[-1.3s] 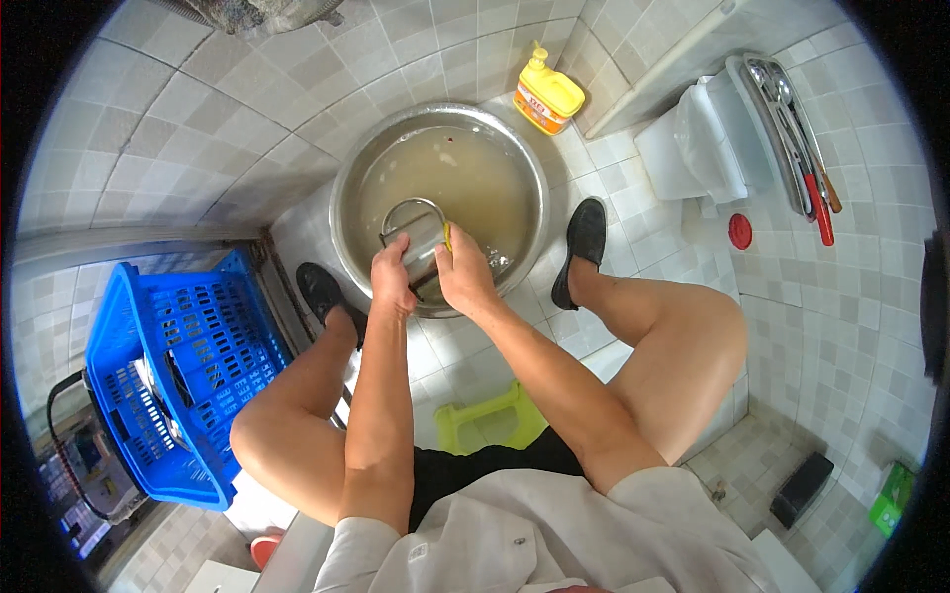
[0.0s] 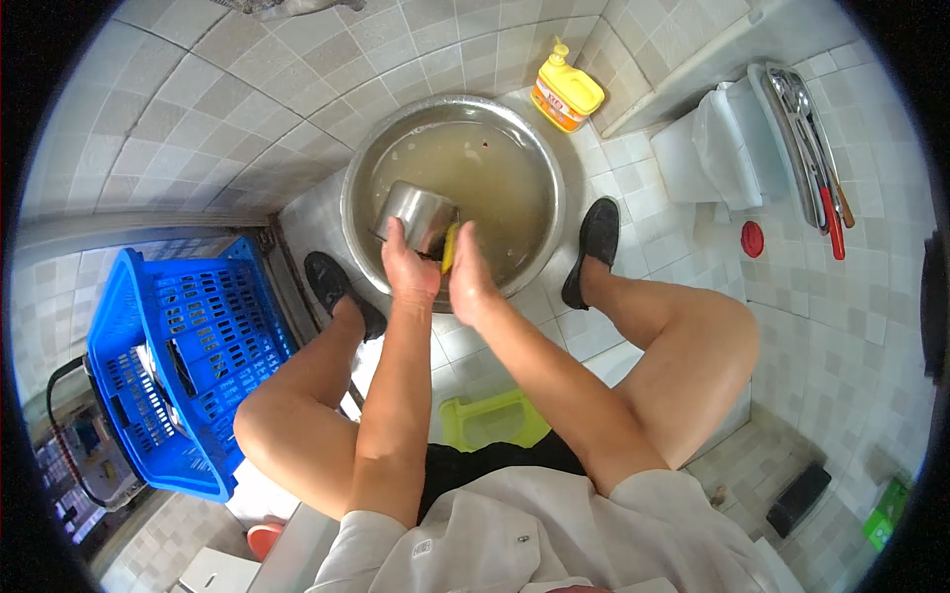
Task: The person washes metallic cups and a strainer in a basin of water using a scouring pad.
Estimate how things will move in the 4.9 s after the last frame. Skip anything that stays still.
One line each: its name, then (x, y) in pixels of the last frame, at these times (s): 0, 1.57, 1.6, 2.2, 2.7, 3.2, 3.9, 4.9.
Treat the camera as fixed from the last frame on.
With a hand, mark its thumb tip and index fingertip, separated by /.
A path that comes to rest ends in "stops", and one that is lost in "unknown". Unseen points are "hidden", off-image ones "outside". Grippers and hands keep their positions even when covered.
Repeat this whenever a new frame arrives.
shiny steel cup: (416, 216) (391, 217) (389, 215) (461, 203) (503, 194) (500, 219) (459, 228) (487, 176)
yellow sponge: (450, 246) (440, 250) (437, 249) hidden hidden hidden hidden (422, 281)
left hand: (386, 218)/(406, 209) (356, 232)/(373, 214) (351, 234)/(370, 215) (424, 204)/(443, 198) (456, 247)/(458, 245) (441, 231)/(447, 234) (445, 229)/(419, 202) (373, 232)/(355, 187)
right hand: (468, 225)/(441, 227) (444, 240)/(433, 237) (438, 248)/(430, 246) (462, 244)/(491, 208) (518, 225)/(546, 196) (517, 241)/(521, 245) (465, 248)/(464, 270) (540, 130)/(529, 126)

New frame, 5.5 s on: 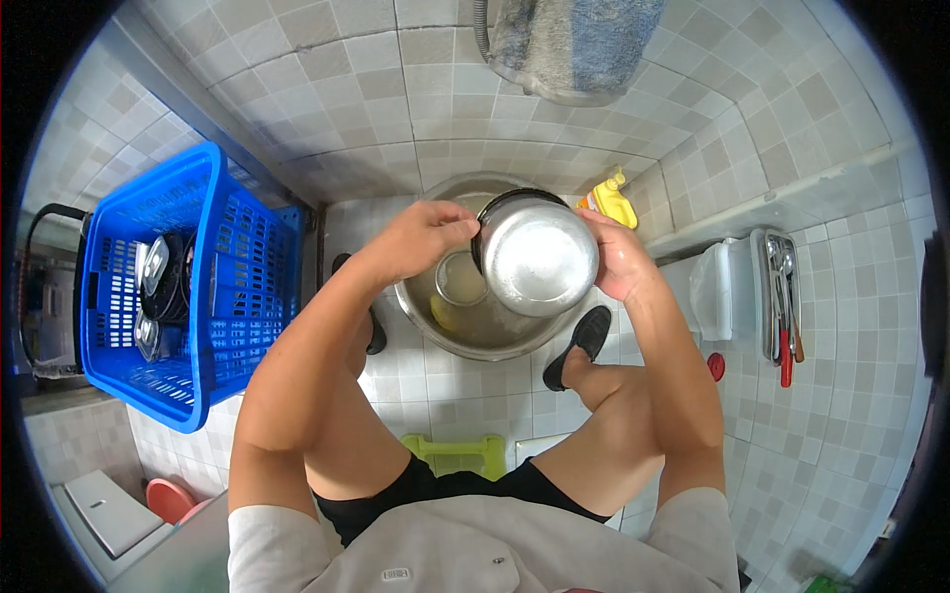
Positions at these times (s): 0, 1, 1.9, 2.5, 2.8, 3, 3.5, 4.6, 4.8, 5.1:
shiny steel cup: (536, 254) (536, 247) (565, 229) (600, 204) (621, 279) (623, 475) (594, 541) (636, 337) stops
left hand: (475, 228)/(473, 229) (487, 247)/(496, 249) (484, 237)/(493, 197) (473, 226)/(476, 193) (469, 235)/(474, 205) (485, 247)/(489, 219) (469, 254)/(473, 229) (445, 287)/(441, 269) (440, 289)/(435, 274) (445, 276)/(438, 271)
right hand: (577, 214)/(567, 212) (559, 304)/(558, 296) (612, 239)/(613, 201) (616, 235)/(602, 197) (641, 295)/(647, 278) (644, 453)/(642, 451) (607, 519)/(605, 518) (619, 353)/(614, 356) (631, 325)/(622, 327) (617, 268)/(610, 268)

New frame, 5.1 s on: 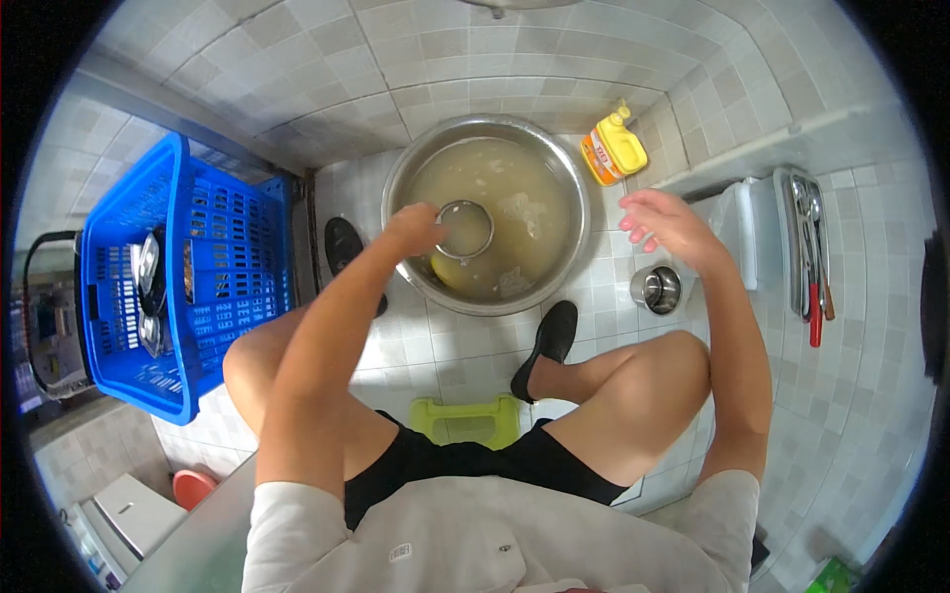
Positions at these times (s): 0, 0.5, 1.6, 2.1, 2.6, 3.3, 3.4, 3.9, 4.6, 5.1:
wide-rimmed steel cup: (463, 230) (468, 231) (458, 227) (457, 222) (451, 220) (468, 205) (471, 200) (462, 180) (464, 171) (469, 170)
steel cup with brown-stained interior: hidden hidden hidden (479, 226) (477, 228) (489, 240) (490, 237) (480, 219) (490, 213) (518, 202)
left hand: (441, 230)/(433, 225) (469, 267)/(466, 265) (464, 252)/(466, 251) (457, 245)/(450, 248) (455, 241)/(446, 240) (464, 233)/(461, 229) (465, 226)/(460, 223) (456, 209)/(448, 204) (428, 181)/(425, 180) (424, 183)/(425, 183)
right hand: (628, 210)/(621, 210) (497, 250)/(495, 256) (471, 238)/(469, 236) (475, 240)/(485, 236) (473, 229)/(499, 231) (504, 218)/(487, 227) (506, 215)/(488, 222) (495, 203)/(493, 217) (513, 209)/(517, 216) (540, 206)/(546, 213)

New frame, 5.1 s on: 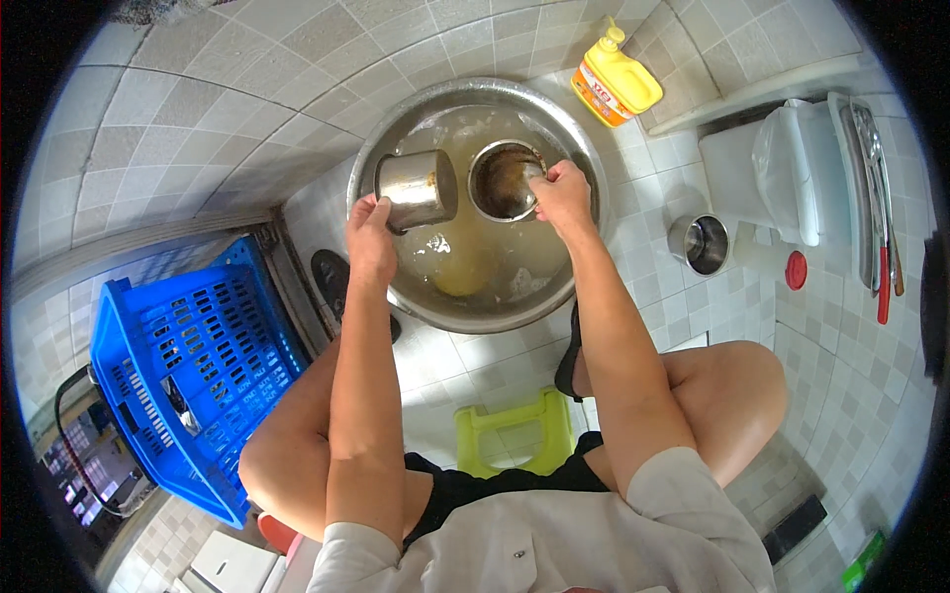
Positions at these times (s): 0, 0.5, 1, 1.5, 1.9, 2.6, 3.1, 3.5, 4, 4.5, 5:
wide-rimmed steel cup: (416, 190) (412, 198) (409, 170) (407, 146) stops
steel cup with brown-stained interior: (508, 181) (514, 177) (512, 169) (510, 200) (500, 208) (475, 204) (446, 211) (436, 216) (437, 215) (456, 217) (479, 221)
steel wool scourer: hidden hidden hidden hidden hidden hidden hidden hidden hidden (530, 236) (499, 218)
left hand: (384, 198)/(385, 196) (440, 239)/(443, 226) (432, 211)/(434, 194) (446, 237)/(422, 212) (456, 259)/(439, 242) (440, 227)/(450, 215) (435, 239)/(446, 242) (426, 242)/(438, 244) (427, 241)/(441, 243) (435, 242)/(440, 250) (450, 243)/(444, 244)
right hand: (536, 179)/(546, 185) (543, 182)/(554, 185) (539, 185)/(548, 187) (524, 224)/(526, 226) (516, 224)/(517, 225) (501, 218)/(504, 229) (492, 268)/(491, 247) (523, 255)/(533, 231) (517, 276)/(521, 263) (528, 242)/(531, 234) (496, 233)/(498, 211)

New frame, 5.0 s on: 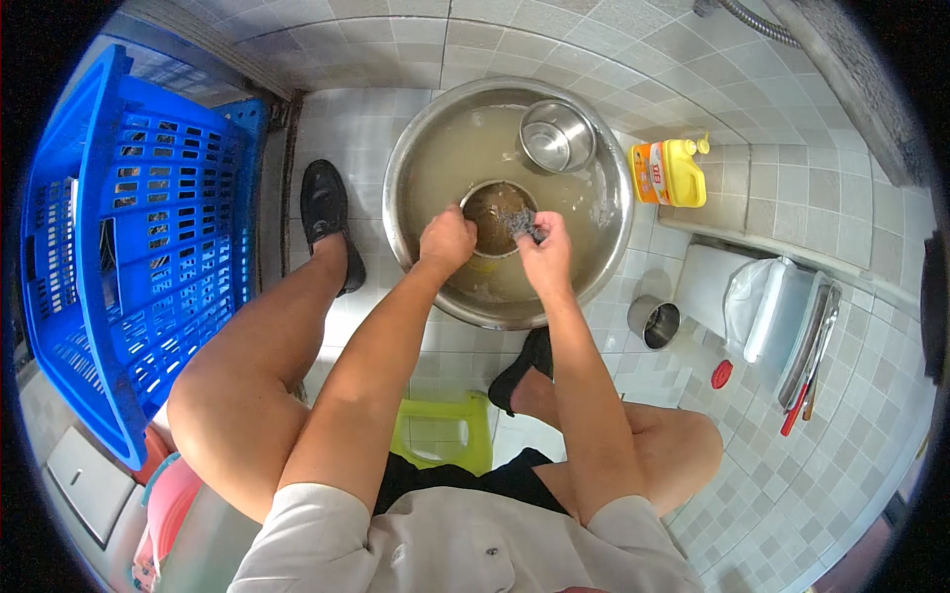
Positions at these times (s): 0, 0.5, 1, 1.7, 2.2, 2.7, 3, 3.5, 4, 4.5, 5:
steel cup with brown-stained interior: (497, 218) (491, 218) (497, 218) (480, 231) (500, 244) (502, 243) (500, 255) (497, 236) (510, 238) (502, 249) (487, 244)
steel wool scourer: (522, 225) hidden hidden hidden hidden hidden (517, 247) (517, 248) (517, 249) (517, 249) (499, 259)
left hand: (461, 223)/(451, 222) (457, 219)/(450, 216) (459, 217)/(455, 214) (449, 225)/(445, 217) (464, 228)/(469, 215) (471, 223)/(475, 211) (477, 226)/(484, 216) (463, 227)/(458, 217) (477, 224)/(481, 211) (474, 228)/(481, 216) (459, 227)/(456, 217)
right hand: (513, 237)/(524, 220) (466, 285)/(480, 250) (473, 281)/(482, 246) (486, 271)/(485, 266) (464, 287)/(468, 276) (474, 292)/(480, 280) (513, 283)/(513, 278) (482, 273)/(482, 273) (473, 277)/(479, 273) (513, 278)/(514, 272) (510, 281)/(507, 265)

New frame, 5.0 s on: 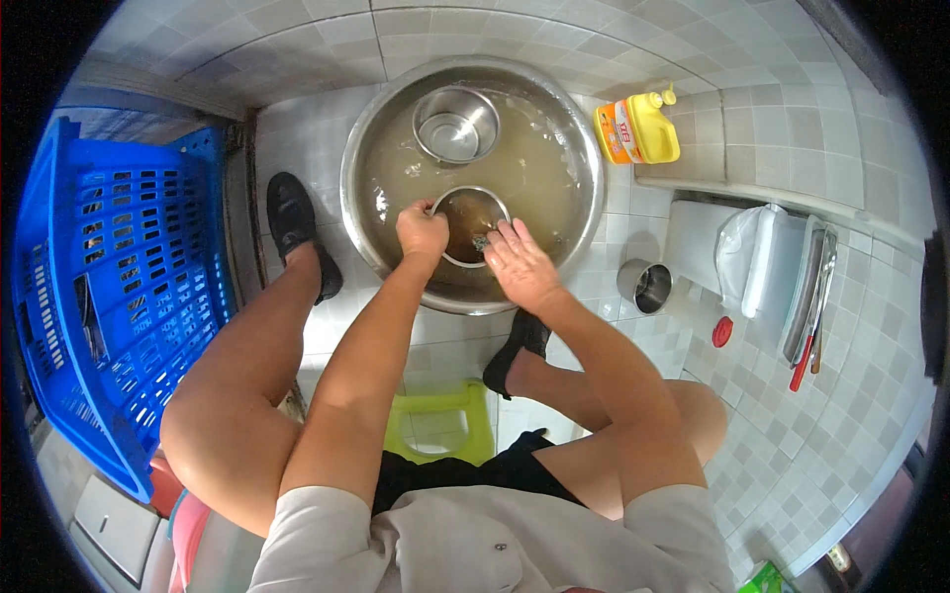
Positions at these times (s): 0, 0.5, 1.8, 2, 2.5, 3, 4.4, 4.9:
steel cup with brown-stained interior: (469, 227) (480, 229) (502, 237) (500, 244) (489, 243) (485, 241) (496, 231) (483, 246)
left hand: (438, 213)/(434, 204) (452, 206)/(455, 195) (458, 224)/(466, 212) (466, 228)/(472, 217) (460, 226)/(468, 215) (460, 224)/(468, 212) (468, 204)/(467, 201) (469, 215)/(471, 208)
right hand: (495, 263)/(490, 246) (494, 261)/(489, 253) (448, 289)/(466, 266) (456, 292)/(484, 259) (435, 289)/(453, 257) (443, 290)/(472, 276) (496, 188)/(457, 207) (487, 308)/(504, 258)

